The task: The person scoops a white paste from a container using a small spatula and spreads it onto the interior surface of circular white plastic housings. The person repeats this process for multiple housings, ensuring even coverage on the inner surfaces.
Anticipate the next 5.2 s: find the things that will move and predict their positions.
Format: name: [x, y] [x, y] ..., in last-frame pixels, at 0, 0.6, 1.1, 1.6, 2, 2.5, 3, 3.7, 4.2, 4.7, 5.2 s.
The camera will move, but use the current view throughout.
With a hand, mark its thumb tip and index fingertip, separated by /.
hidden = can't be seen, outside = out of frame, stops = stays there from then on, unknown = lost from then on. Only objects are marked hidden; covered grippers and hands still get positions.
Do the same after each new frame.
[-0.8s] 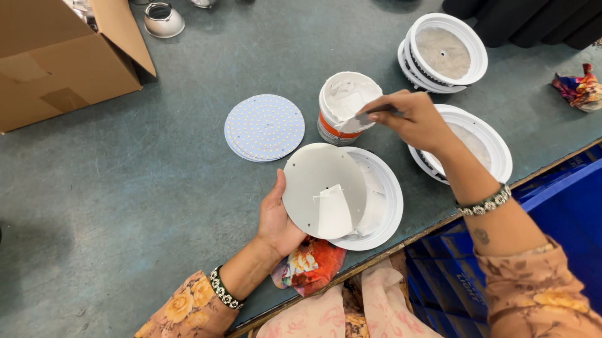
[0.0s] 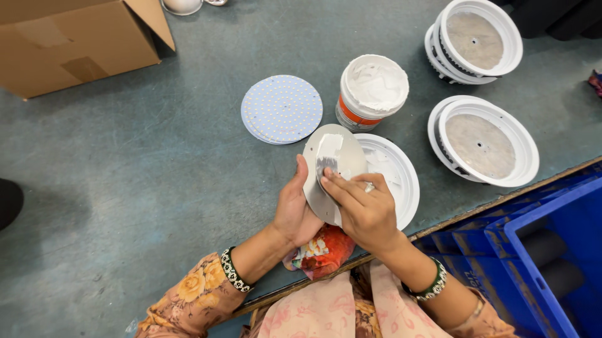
round metal plate with white paste: [334, 171] [344, 177] [344, 179] [339, 178] [341, 180] [337, 177] [335, 178] [335, 174] [332, 173] [328, 173] [326, 180]
small flat metal spatula: [327, 170] [374, 151] [373, 150] [390, 161] [382, 155] [367, 153] [382, 148] [367, 151] [359, 155] [349, 163] [337, 169]
left hand: [298, 157]/[340, 157] [310, 165]/[348, 159] [313, 167]/[346, 156] [310, 165]/[341, 149] [328, 177]/[340, 143] [324, 176]/[334, 139] [313, 171]/[328, 136] [331, 184]/[331, 141] [330, 181]/[325, 139] [325, 177]/[323, 138] [302, 165]/[321, 132]
right hand: [341, 193]/[325, 176] [379, 160]/[375, 146] [378, 159]/[375, 145] [385, 160]/[385, 150] [380, 150]/[378, 149] [364, 150]/[365, 142] [379, 143]/[378, 139] [361, 145]/[360, 141] [352, 151]/[353, 142] [342, 164]/[343, 148] [335, 181]/[332, 161]

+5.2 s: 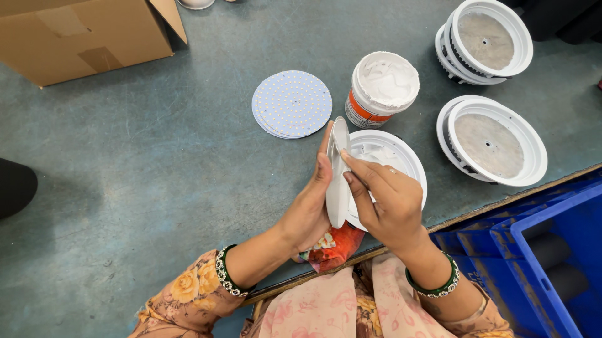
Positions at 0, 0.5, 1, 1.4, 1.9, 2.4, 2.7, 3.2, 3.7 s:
round metal plate with white paste: [338, 173] [333, 170] [327, 166] [322, 163] [325, 154] [319, 146] [316, 146] [331, 158] [320, 147]
small flat metal spatula: [350, 161] [335, 168] [324, 171] [321, 187] [317, 197] [409, 80] [395, 85] [414, 59] [310, 161]
left hand: [316, 156]/[334, 125] [303, 146]/[331, 120] [293, 141]/[322, 116] [283, 138]/[317, 111] [276, 124]/[329, 121] [267, 116]/[319, 109] [265, 117]/[315, 110] [287, 128]/[328, 122] [274, 119]/[323, 116]
right hand: [347, 173]/[346, 153] [340, 184]/[338, 163] [332, 193]/[328, 172] [329, 203]/[321, 185] [333, 219]/[325, 200] [417, 79]/[413, 69] [400, 91]/[399, 83] [423, 53]/[416, 51] [331, 177]/[311, 165]

